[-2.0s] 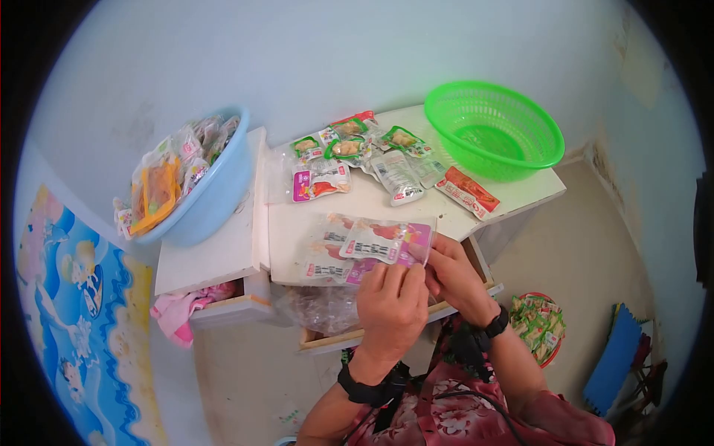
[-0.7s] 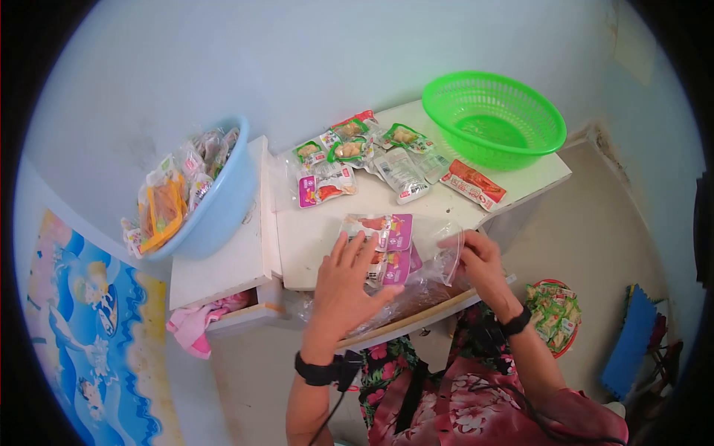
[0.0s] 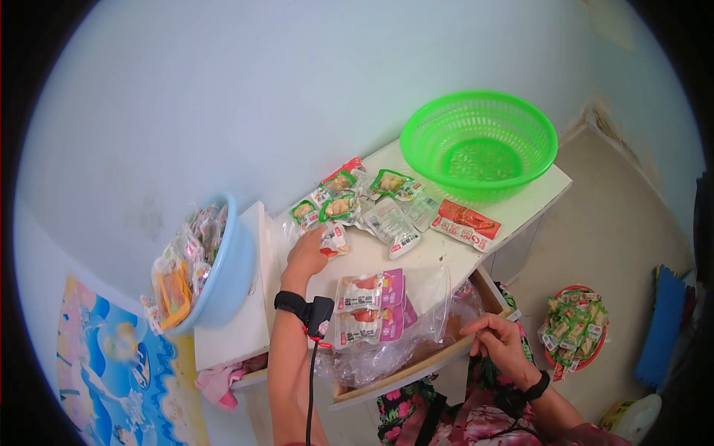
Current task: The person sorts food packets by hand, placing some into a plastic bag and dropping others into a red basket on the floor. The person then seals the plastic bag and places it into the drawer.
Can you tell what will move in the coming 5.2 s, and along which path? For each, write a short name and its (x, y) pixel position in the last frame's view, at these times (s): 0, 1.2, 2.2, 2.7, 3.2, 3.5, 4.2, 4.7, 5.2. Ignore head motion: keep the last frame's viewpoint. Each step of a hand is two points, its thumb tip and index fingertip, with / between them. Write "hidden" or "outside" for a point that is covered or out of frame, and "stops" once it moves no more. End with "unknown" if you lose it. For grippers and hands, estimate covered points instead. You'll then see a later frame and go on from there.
purple and white snack packet: (327, 240) (436, 367) (437, 365) (446, 363) (424, 350) (498, 304) (469, 312) (423, 317) (371, 317)
left hand: (325, 251)/(321, 226) (431, 383)/(431, 367) (433, 382)/(439, 369) (443, 383)/(444, 376) (418, 371)/(430, 355) (433, 361)/(415, 349) (434, 340)/(434, 334) (432, 349)/(434, 339) (430, 360)/(426, 349)
right hand: (480, 334)/(468, 333) (435, 371)/(429, 353) (438, 363)/(433, 345) (437, 364)/(433, 359) (441, 381)/(436, 359) (525, 313)/(515, 313) (495, 322)/(486, 327) (453, 326)/(448, 337) (405, 349)/(401, 341)

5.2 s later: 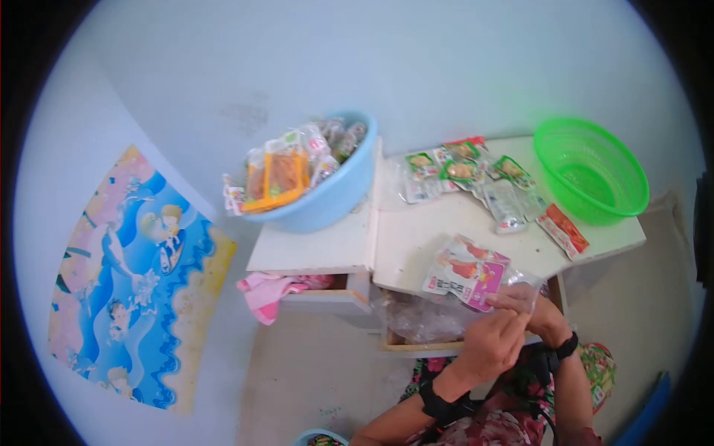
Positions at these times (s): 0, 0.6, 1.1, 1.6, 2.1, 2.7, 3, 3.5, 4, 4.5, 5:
red and white snack packet: hidden hidden (561, 415) (561, 415) (561, 415) (546, 419) (550, 418) (557, 415) (559, 400) (570, 417) (570, 410)
left hand: (520, 328)/(527, 313) (434, 289)/(438, 274) (519, 340)/(525, 330) (535, 349)/(539, 341) (566, 367)/(572, 366) (572, 390)/(578, 384) (573, 394)/(580, 388) (578, 404)/(583, 401) (571, 407)/(573, 404) (570, 405)/(573, 402) (566, 402)/(568, 399)
right hand: (494, 314)/(491, 307) (530, 303)/(516, 304) (533, 321)/(520, 320) (562, 337)/(554, 336) (579, 387)/(572, 385) (541, 418)/(534, 421) (538, 414)/(539, 414) (552, 416)/(549, 415) (554, 402)/(550, 400) (567, 417)/(564, 417) (568, 405)/(560, 410)

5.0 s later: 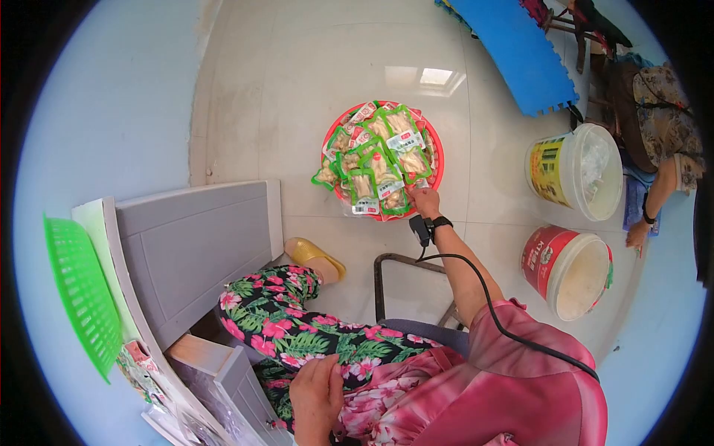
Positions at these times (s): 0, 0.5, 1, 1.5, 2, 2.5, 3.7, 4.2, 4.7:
red and white snack packet: (414, 190) (423, 203) (398, 203) (209, 369) (371, 251) (398, 225) (378, 184) (389, 180) (406, 184)
left hand: (335, 369)/(334, 360) (332, 383)/(331, 372) (312, 405)/(308, 395) (286, 436)/(281, 429) (306, 414)/(303, 405) (312, 404)/(310, 395) (315, 398)/(312, 389) (321, 390)/(318, 383) (321, 386)/(316, 382)
right hand: (406, 187)/(410, 198) (432, 212)/(432, 218) (431, 205)/(428, 207) (254, 337)/(259, 334) (400, 241)/(397, 245) (419, 223)/(415, 225) (401, 181)/(402, 183) (410, 188)/(410, 191) (425, 194)/(422, 197)

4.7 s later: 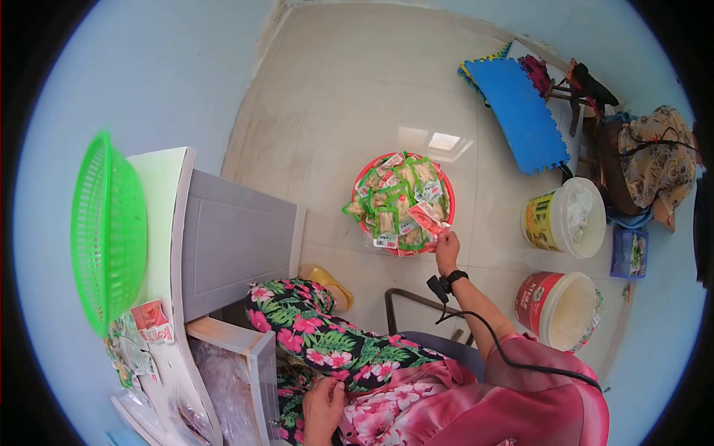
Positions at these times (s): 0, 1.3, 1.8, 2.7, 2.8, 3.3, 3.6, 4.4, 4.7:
clear zip bag with purple packets: (192, 410) (192, 410) (192, 410) (192, 410) (192, 410) (192, 410) (192, 410) (194, 419) (172, 423)
red and white snack packet: (428, 220) (409, 223) (409, 223) hidden hidden hidden hidden hidden hidden
red and white snack packet: hidden (381, 172) (386, 171) (351, 246) (357, 248) (414, 219) (375, 256) (375, 265) (375, 265)
left hand: (343, 385)/(336, 384) (332, 380)/(335, 380) (330, 380)/(333, 382) (335, 393)/(333, 389) (336, 394)/(333, 391) (303, 421)/(297, 417) outside outside outside
right hand: (440, 232)/(437, 235) (383, 171)/(374, 166) (380, 158)/(382, 159) (351, 241)/(358, 247) (355, 241)/(363, 248) (427, 217)/(430, 216) (374, 252)/(373, 246) outside/(211, 437) outside

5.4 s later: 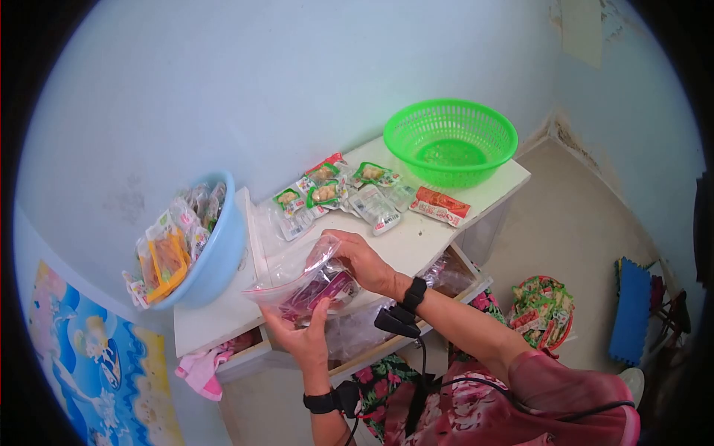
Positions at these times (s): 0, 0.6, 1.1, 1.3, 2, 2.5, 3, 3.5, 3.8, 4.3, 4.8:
clear zip bag with purple packets: (310, 287) (310, 282) (313, 283) (311, 287) (321, 269) (374, 257) (373, 262) stops
purple and white snack packet: (303, 303) (298, 301) (299, 303) (297, 303) (304, 280) (371, 275) (382, 262) stops
purple and white snack packet with silver back: (375, 209) (371, 204) (391, 209) (393, 215) (404, 223) (447, 236) (466, 241) (430, 276) (446, 286) (441, 291) (432, 304)
left hand: (324, 301)/(267, 286) (309, 295)/(294, 288) (308, 294)/(296, 291) (308, 293)/(297, 289) (319, 271)/(307, 263) (371, 256)/(370, 241) (388, 239)/(374, 215) (435, 285)/(424, 273) (445, 299)/(436, 290) (436, 304)/(431, 296) (432, 313)/(431, 312)
right hand: (329, 246)/(316, 255) (370, 230)/(379, 206) (412, 202)/(406, 198) (418, 205)/(410, 202) (429, 214)/(423, 210) (469, 250)/(468, 238) (477, 270)/(484, 243) (459, 281)/(462, 251) (450, 288)/(442, 281) (448, 289)/(443, 278) (448, 292)/(439, 283)

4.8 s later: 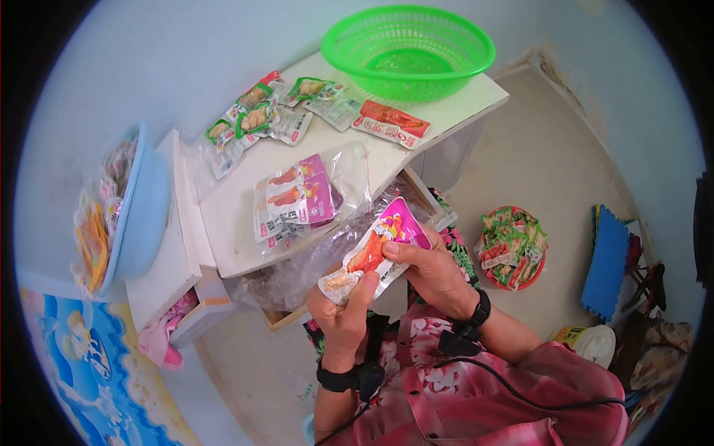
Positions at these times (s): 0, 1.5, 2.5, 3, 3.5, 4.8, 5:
clear zip bag with purple packets: (307, 196) (307, 196) (311, 198) (323, 200) (320, 193) (326, 192) (330, 191)
purple and white snack packet: (295, 205) (295, 205) (295, 205) (295, 213) (296, 220) (307, 215) (313, 210)
purple and white snack packet with silver back: (374, 253) (436, 192) (333, 175) (318, 184) (303, 179) stops
left hand: (369, 270)/(369, 268) (372, 196)/(351, 178) (372, 199)/(373, 201) (320, 222)/(301, 204) (283, 235)/(239, 186) (291, 210)/(257, 191) (293, 209)/(266, 194)
right hand: (390, 243)/(379, 228) (468, 187)/(456, 185) (365, 171)/(354, 180) (351, 166)/(349, 173) (331, 169)/(333, 160) (329, 163)/(327, 161) (358, 176)/(354, 169)

